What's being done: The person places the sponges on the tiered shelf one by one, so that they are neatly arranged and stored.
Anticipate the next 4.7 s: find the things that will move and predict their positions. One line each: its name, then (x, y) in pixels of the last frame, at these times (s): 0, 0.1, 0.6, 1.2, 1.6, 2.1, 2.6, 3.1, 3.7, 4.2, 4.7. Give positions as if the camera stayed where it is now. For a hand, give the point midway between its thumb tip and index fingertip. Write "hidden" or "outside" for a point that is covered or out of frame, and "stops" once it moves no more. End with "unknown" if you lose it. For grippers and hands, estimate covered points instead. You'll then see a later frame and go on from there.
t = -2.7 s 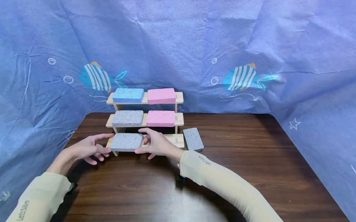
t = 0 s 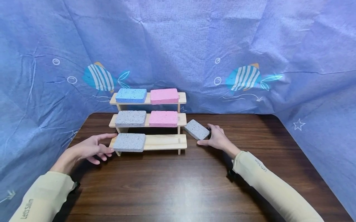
gray speckled sponge: (196, 130) (196, 130) (197, 129) (198, 127) (199, 125) (199, 121) (201, 116) (204, 117) (201, 122) (191, 127) (180, 134)
right hand: (203, 133) (203, 134) (205, 134) (206, 129) (205, 125) (206, 121) (208, 116) (211, 117) (209, 123) (201, 127) (191, 134)

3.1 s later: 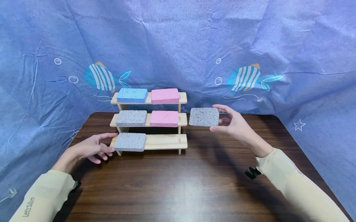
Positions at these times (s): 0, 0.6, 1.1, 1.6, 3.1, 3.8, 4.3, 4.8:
gray speckled sponge: (204, 117) (202, 122) (192, 127) (181, 134) (164, 143) stops
right hand: (212, 117) (210, 123) (201, 127) (191, 134) (172, 141) (175, 139) stops

